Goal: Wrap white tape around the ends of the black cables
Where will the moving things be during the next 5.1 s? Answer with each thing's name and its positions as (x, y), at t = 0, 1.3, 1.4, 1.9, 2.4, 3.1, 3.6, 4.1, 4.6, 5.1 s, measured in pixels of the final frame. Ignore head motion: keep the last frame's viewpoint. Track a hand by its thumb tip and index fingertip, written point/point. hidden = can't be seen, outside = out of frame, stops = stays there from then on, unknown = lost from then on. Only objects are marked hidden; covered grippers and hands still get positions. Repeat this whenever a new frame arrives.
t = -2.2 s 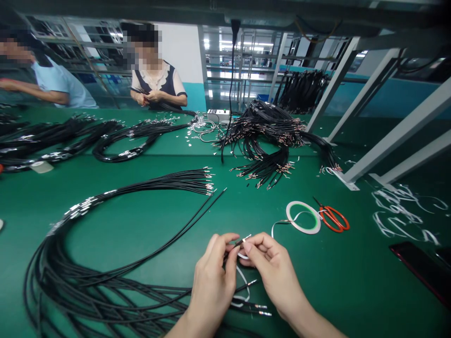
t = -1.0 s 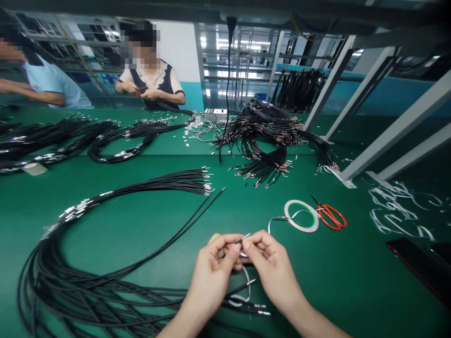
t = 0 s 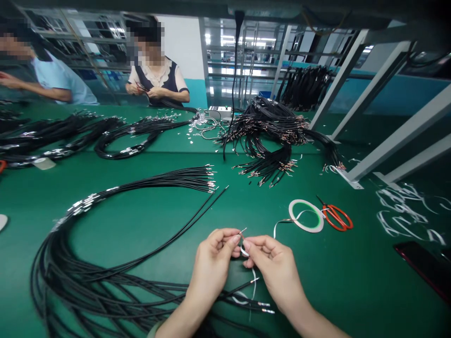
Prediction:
black cable: (238, 237) (242, 241) (242, 241) (240, 242) (240, 242) (243, 242) (240, 241) (242, 245) (254, 319) hidden
white tape strip: (253, 273) (252, 273) (252, 273) (252, 274) (253, 274) (254, 275) (251, 255) (239, 234) (242, 234) (247, 244)
left hand: (240, 237)/(241, 234) (245, 239)/(246, 248) (247, 243)/(244, 243) (244, 241)/(244, 248) (242, 238)/(242, 256) (244, 240)/(247, 257) (241, 246)/(243, 247) (245, 244)/(245, 256) (258, 336)/(267, 313) (246, 243)/(240, 231)
right hand: (245, 243)/(244, 244) (248, 240)/(247, 245) (248, 239)/(247, 245) (247, 241)/(244, 245) (246, 241)/(243, 245) (249, 235)/(248, 240) (259, 231)/(259, 230) (249, 240)/(255, 232) (257, 235)/(254, 229) (249, 249)/(243, 233)

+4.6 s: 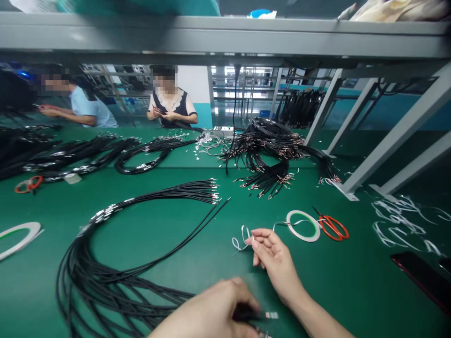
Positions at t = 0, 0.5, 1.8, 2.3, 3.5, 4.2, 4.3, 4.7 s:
black cable: (215, 214) (215, 214) (227, 207) (243, 248) (242, 245) (246, 249) stops
white tape strip: (242, 238) (247, 247) (260, 263) (264, 274) (256, 278) (254, 274) stops
left hand: (256, 329)/(264, 309) (245, 246)/(240, 236) (228, 208)/(229, 212) (245, 252)/(243, 255) (242, 252)/(241, 239) (244, 257)/(250, 249) (244, 258)/(252, 250) (244, 258)/(255, 247)
right hand: (256, 240)/(253, 235) (248, 251)/(244, 238) (259, 232)/(260, 232) (252, 238)/(247, 240) (249, 245)/(249, 251) (248, 245)/(252, 253) stops

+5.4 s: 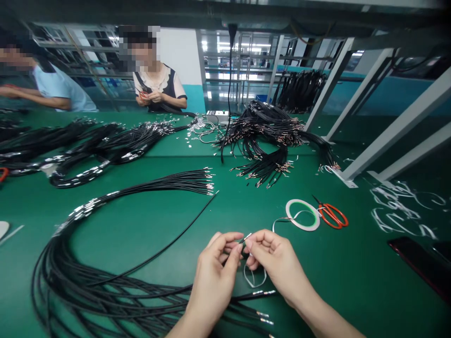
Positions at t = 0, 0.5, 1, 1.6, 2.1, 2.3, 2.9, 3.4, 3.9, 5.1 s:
left hand: (241, 245)/(242, 237) (239, 251)/(243, 242) (239, 255)/(246, 244) (241, 251)/(245, 242) (245, 242)/(244, 245) (242, 239)/(240, 245) (242, 244)/(239, 245) (241, 243)/(241, 252) (244, 247)/(240, 248) (241, 249)/(242, 258)

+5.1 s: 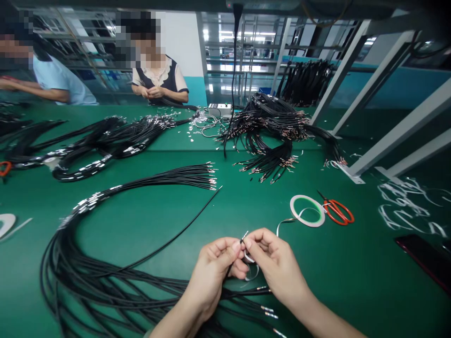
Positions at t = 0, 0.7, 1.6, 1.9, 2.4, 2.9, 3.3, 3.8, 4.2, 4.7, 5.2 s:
black cable: (241, 241) (244, 245) (242, 245) (242, 247) (242, 252) (250, 272) (245, 272) hidden hidden hidden hidden
white tape strip: (252, 265) (255, 263) (251, 264) (261, 246) (264, 260) (263, 264) (262, 262) (257, 259) (250, 257) (247, 255) (247, 261)
left hand: (245, 244)/(246, 254) (246, 244)/(249, 256) (245, 250)/(249, 251) (243, 244)/(240, 263) (243, 249)/(247, 267) (257, 278)/(259, 282) (241, 227)/(244, 223) (252, 234)/(258, 230) (248, 231)/(256, 237) (243, 235)/(251, 237) (244, 239)/(252, 238)
right hand: (247, 241)/(245, 247) (247, 238)/(245, 245) (249, 239)/(249, 230) (249, 252)/(253, 227) (249, 249)/(254, 233) (264, 227)/(258, 221) (262, 227)/(261, 218) (261, 239)/(259, 224) (257, 241)/(252, 223) (254, 238)/(252, 243) (254, 241)/(253, 248)

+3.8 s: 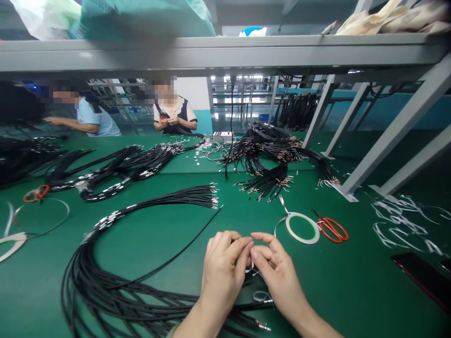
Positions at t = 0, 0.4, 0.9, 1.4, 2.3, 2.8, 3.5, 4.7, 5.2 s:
black cable: (209, 222) (209, 222) (209, 222) (209, 222) (209, 222) (213, 215) (237, 252) (236, 251) (239, 254)
white tape strip: (252, 269) (245, 267) (243, 266) (243, 271) (244, 267) (252, 276) (248, 279) (247, 277) (248, 283)
left hand: (247, 246)/(253, 243) (244, 243)/(251, 249) (240, 247)/(247, 249) (241, 251)/(248, 250) (239, 250)/(245, 249) (221, 215)/(217, 208) (237, 258)/(237, 261) (237, 260)/(239, 252) (239, 265)/(237, 255)
right hand: (254, 250)/(254, 237) (250, 251)/(248, 237) (248, 250)/(248, 255) (248, 251)/(248, 260) (246, 252)/(245, 243) (260, 237)/(257, 237) (246, 245)/(241, 243) (253, 245)/(252, 240) (242, 254)/(246, 260)

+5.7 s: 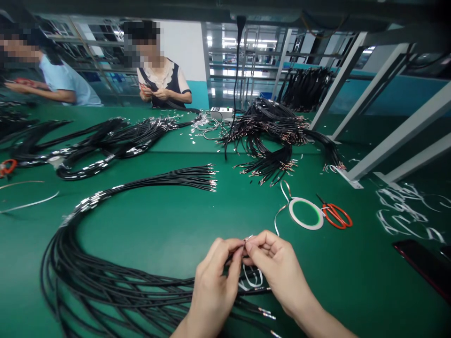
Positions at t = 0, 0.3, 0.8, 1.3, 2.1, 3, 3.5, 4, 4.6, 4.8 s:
black cable: (243, 244) (244, 244) (242, 244) (238, 244) (235, 242) (235, 245) (237, 246) (235, 245) stops
left hand: (240, 255)/(247, 247) (240, 255)/(250, 242) (241, 251)/(245, 241) (243, 247)/(243, 242) (237, 244)/(234, 242) (238, 244)/(237, 253) (242, 251)/(236, 247) (239, 245)/(237, 251) (237, 246)/(238, 262) (237, 246)/(237, 264)
right hand: (245, 244)/(249, 251) (245, 243)/(249, 251) (245, 243)/(247, 250) (242, 242)/(245, 249) (242, 247)/(241, 250) (243, 248)/(242, 256) (244, 245)/(240, 238) (242, 247)/(241, 255) stops

